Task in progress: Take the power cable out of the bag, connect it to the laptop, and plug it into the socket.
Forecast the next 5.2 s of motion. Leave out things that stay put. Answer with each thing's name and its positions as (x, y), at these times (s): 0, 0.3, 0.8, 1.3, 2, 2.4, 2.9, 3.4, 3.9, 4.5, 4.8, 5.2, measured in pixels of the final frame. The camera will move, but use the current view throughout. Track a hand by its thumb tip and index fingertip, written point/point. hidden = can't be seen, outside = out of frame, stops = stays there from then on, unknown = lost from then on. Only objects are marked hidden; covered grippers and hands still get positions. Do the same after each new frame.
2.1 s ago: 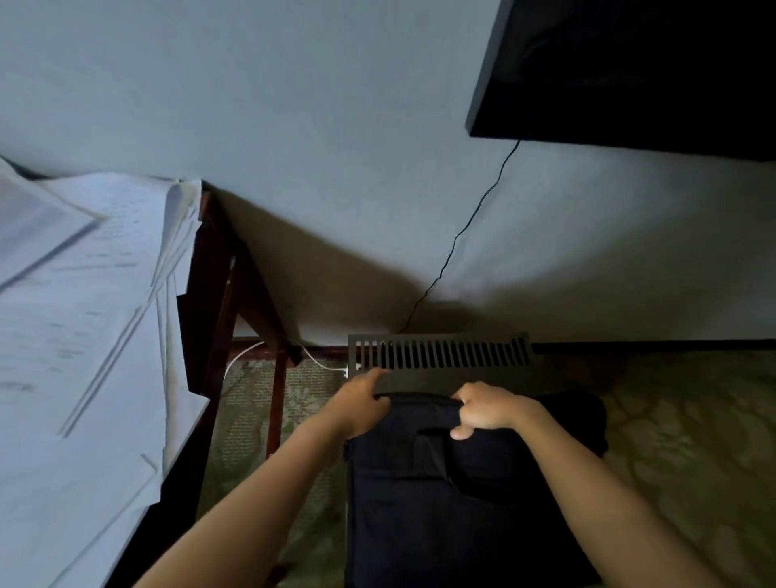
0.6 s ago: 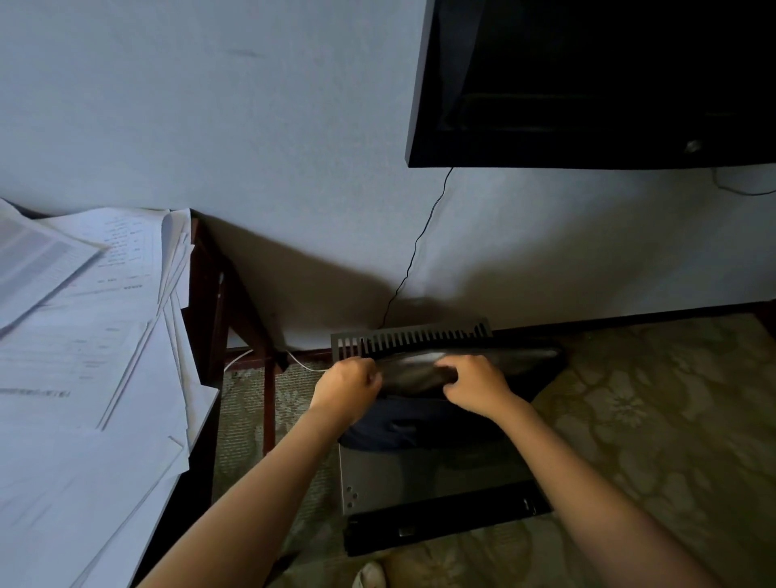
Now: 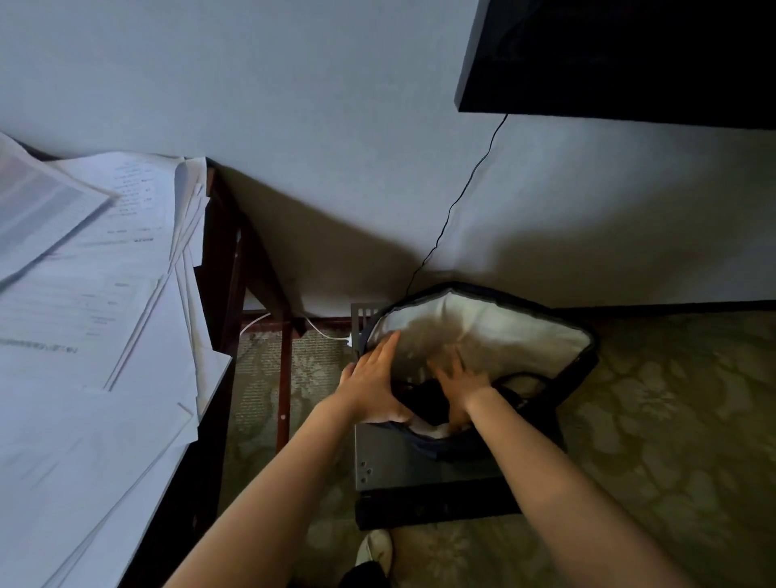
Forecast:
black laptop bag: (473, 370) (478, 370) (480, 377) (472, 390) (486, 406) (476, 395) (457, 449) (458, 420) (443, 419) (416, 442) stops
black power cable with adapter: (430, 398) (480, 398) (442, 383) (432, 344) (427, 360) (443, 353) (426, 324) (402, 300) (396, 268) (364, 197) (370, 209) (342, 221)
left hand: (409, 417)/(400, 327) (406, 418)/(398, 328) (409, 413)/(396, 323) (458, 375)/(420, 338) (423, 348)/(421, 346) (430, 330)/(425, 329) (411, 291)/(401, 290) (380, 273)/(373, 270) (362, 231)/(356, 236) (283, 173)/(266, 159) (281, 185)/(272, 180) (265, 196)/(256, 190)
right hand: (449, 425)/(429, 354) (441, 417)/(427, 374) (452, 376)/(443, 364) (435, 349)/(427, 331) (449, 401)/(455, 385) (463, 392)/(461, 379) (456, 376)/(461, 373) (459, 343)/(464, 331) (399, 332)/(424, 292) (341, 293)/(344, 301) (406, 251)/(402, 268) (420, 219)/(402, 203)

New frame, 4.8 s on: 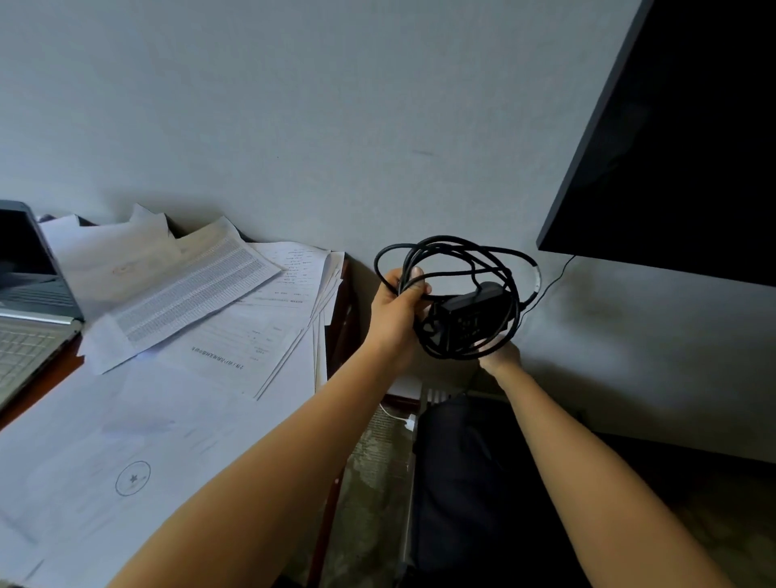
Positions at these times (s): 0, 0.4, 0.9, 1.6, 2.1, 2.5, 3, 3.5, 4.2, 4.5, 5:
black power cable with adapter: (467, 306) (446, 310) (308, 311) (68, 380) (14, 421) outside (102, 407) (126, 409) (153, 390) (159, 390) (140, 396)
left hand: (421, 283)/(421, 281) (406, 287)/(406, 284) (264, 302)/(256, 299) (81, 358)/(65, 362) (26, 401)/(41, 391) outside (22, 342)/(26, 352) (31, 327)/(38, 326) (25, 356)/(57, 317) stops
right hand: (486, 341)/(479, 354) (500, 318)/(487, 305) (395, 296)/(386, 285) (148, 313)/(122, 310) (20, 328)/(16, 320) (21, 281)/(34, 271) (194, 288)/(170, 289) (154, 305)/(153, 319) (99, 332)/(94, 336) (99, 330)/(98, 338) (78, 339)/(74, 338)

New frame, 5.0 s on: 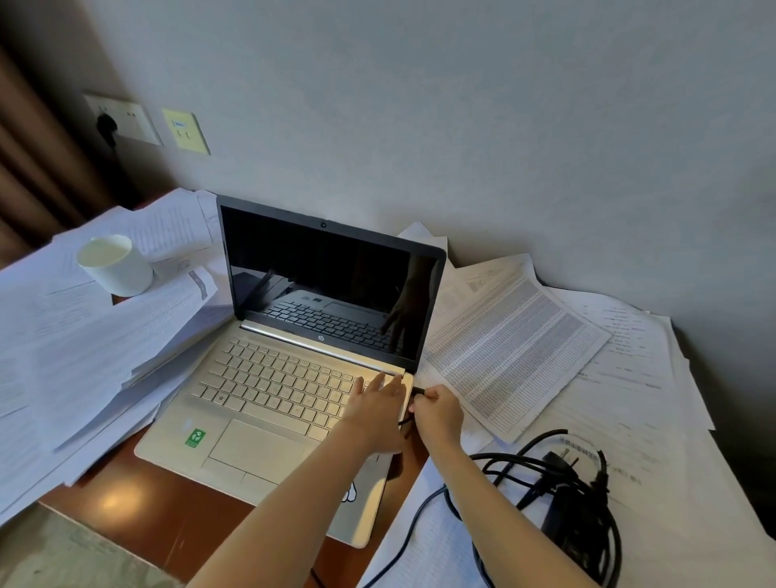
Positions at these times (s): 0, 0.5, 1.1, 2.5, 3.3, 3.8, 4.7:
black power cable with adapter: (567, 519) (569, 526) (559, 545) (611, 407) (529, 199) (537, 153) (395, 137)
left hand: (396, 430)/(405, 377) (427, 425)/(436, 381) (543, 499)/(509, 475) (607, 395)/(602, 393) (533, 188)/(545, 197) (530, 147)/(540, 157) (390, 139)/(397, 133)
right hand: (422, 402)/(415, 398) (467, 408)/(458, 388) (574, 500)/(610, 501) (533, 504)/(560, 467) (516, 336)/(509, 330) (502, 267)/(487, 279) (439, 118)/(450, 130)

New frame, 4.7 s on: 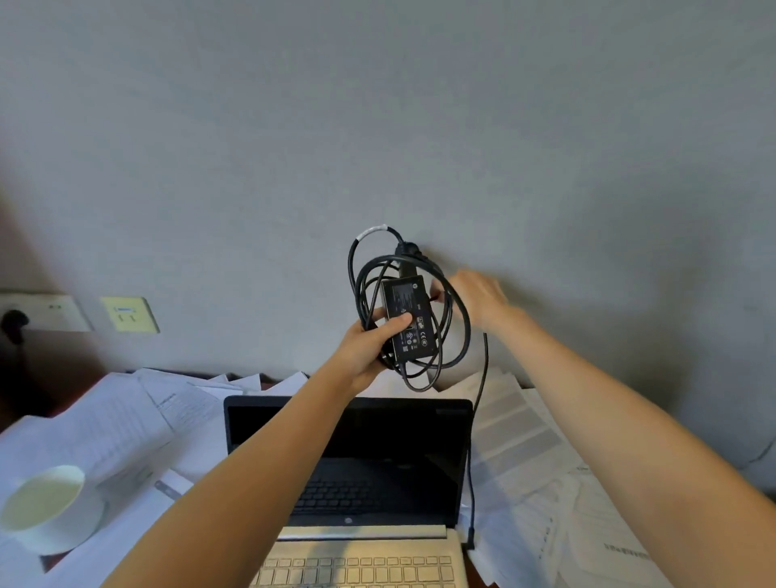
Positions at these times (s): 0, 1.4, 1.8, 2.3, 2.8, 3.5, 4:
black power cable with adapter: (409, 315) (102, 314) (75, 372) (113, 393) (114, 379) (115, 380) (95, 377)
left hand: (410, 320)/(409, 311) (105, 310)/(104, 310) (89, 364)/(99, 370) (115, 398)/(131, 403) (110, 382)/(119, 393) (130, 409)/(151, 386) (127, 385)/(125, 368)
right hand: (436, 292)/(441, 296) (184, 351)/(175, 342) (121, 357)/(108, 351) (148, 361)/(115, 359) (141, 328)/(116, 323) (99, 261)/(62, 251) (106, 298)/(72, 292)

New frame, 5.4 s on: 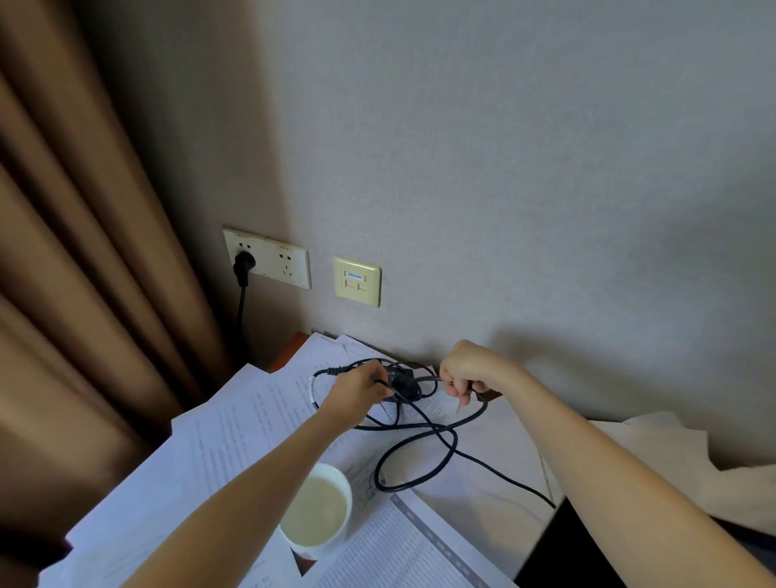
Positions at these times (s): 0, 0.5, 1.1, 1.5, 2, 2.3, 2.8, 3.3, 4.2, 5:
black power cable with adapter: (398, 394) (399, 388) (388, 390) (388, 380) (376, 381) (375, 384) (356, 380) (376, 367) (387, 369) (360, 379)
left hand: (385, 386)/(386, 387) (400, 403)/(403, 373) (388, 390)/(392, 374) (309, 353)/(305, 349) (232, 298)/(215, 294) (239, 279)/(223, 275) (248, 289)/(260, 268) (258, 279)/(258, 284) (275, 282)/(275, 287) (283, 278)/(280, 262)
right hand: (463, 393)/(455, 392) (457, 355)/(454, 356) (393, 400)/(405, 400) (421, 366)/(425, 375) (417, 380)/(389, 390) (359, 362)/(369, 380) (298, 308)/(296, 291) (261, 271)/(260, 286) (274, 286)/(269, 294) (312, 292)/(303, 291)

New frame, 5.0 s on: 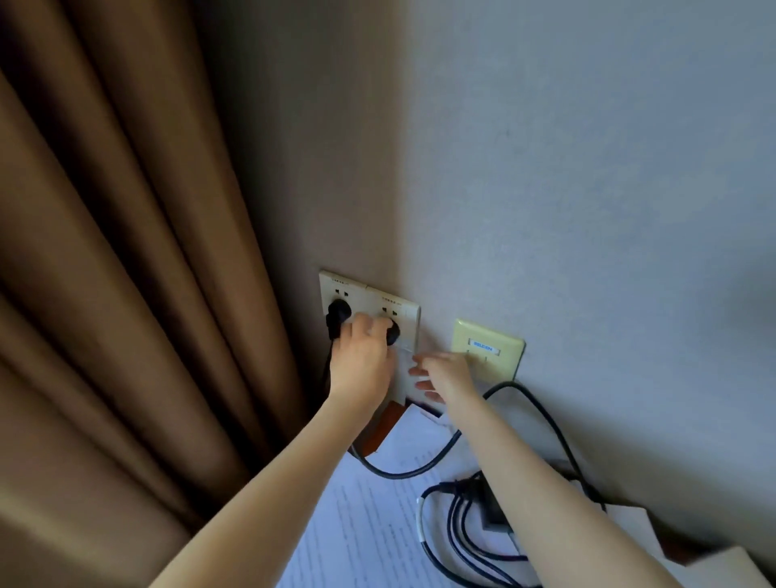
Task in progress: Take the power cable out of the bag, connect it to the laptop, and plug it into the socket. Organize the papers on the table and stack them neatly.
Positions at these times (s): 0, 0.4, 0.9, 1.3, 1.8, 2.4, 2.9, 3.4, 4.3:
black power cable with adapter: (492, 507) (534, 511) (517, 494) (441, 426) (441, 431) stops
left hand: (388, 342)/(384, 319) (530, 511)/(502, 436) (496, 517)/(483, 465) (415, 445)/(413, 404) (428, 447)/(400, 392) (422, 495)/(416, 409) outside/(388, 555) outside unknown
right hand: (421, 362)/(410, 358) (566, 424)/(550, 424) (551, 500)/(567, 472) (503, 491)/(513, 459) (501, 497)/(511, 467) (504, 533)/(500, 459) outside/(499, 576) outside unknown

